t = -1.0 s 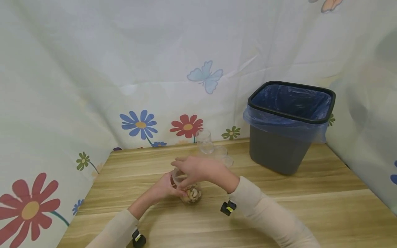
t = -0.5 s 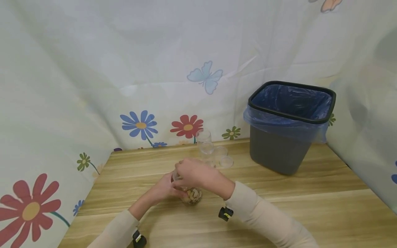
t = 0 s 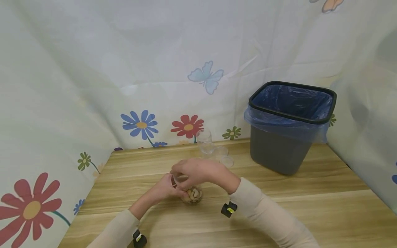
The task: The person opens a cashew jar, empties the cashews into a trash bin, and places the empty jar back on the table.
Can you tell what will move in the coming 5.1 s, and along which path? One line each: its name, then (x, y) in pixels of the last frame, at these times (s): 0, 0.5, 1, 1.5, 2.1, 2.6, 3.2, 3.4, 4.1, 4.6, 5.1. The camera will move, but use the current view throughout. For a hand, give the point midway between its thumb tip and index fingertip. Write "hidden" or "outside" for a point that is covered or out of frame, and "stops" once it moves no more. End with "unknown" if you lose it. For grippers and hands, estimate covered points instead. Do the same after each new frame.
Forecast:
large clear plastic jar: (189, 191) (189, 193) (188, 191) (182, 191) (177, 190) (175, 188) (168, 187) (165, 187) stops
large clear jar lid: (181, 176) (181, 176) (180, 176) (175, 176) (169, 175) (170, 168) (175, 158) (177, 161) (183, 170) stops
left hand: (185, 181) (186, 181) (185, 180) (179, 177) (175, 179) (173, 181) (167, 179) (164, 180) stops
right hand: (171, 178) (176, 175) (173, 179) (165, 176) (162, 178) (164, 173) (165, 159) (166, 159) (178, 169) stops

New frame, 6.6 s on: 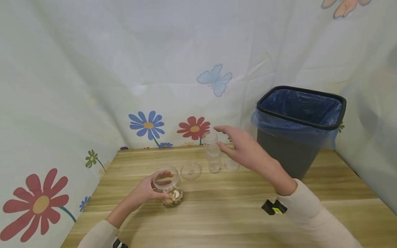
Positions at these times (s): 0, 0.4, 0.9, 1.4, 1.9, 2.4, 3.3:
right hand: (211, 136) (269, 122) (336, 109) (339, 115) (328, 116) (330, 114) unknown

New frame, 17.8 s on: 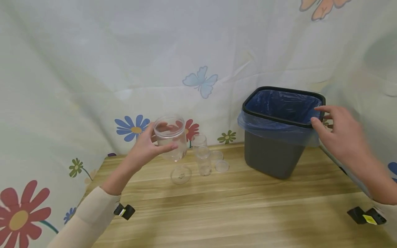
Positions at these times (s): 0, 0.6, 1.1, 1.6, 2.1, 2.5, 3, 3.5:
large clear plastic jar: (171, 138) (166, 146) (163, 153) (161, 156) (160, 158) (159, 159) (157, 163) hidden
left hand: (169, 134) (164, 142) (160, 148) (159, 150) (158, 153) (157, 154) (156, 158) unknown
right hand: (306, 114) (268, 132) (250, 146) (242, 153) (236, 159) (234, 162) (231, 166) unknown

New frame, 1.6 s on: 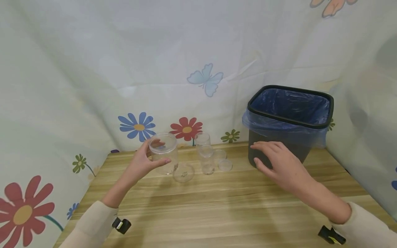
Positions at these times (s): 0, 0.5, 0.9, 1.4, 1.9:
large clear plastic jar: (164, 154) (163, 156) (162, 157) (160, 161) hidden
left hand: (162, 149) (161, 151) (160, 152) (159, 156) unknown
right hand: (247, 153) (241, 159) (238, 162) (235, 165) unknown

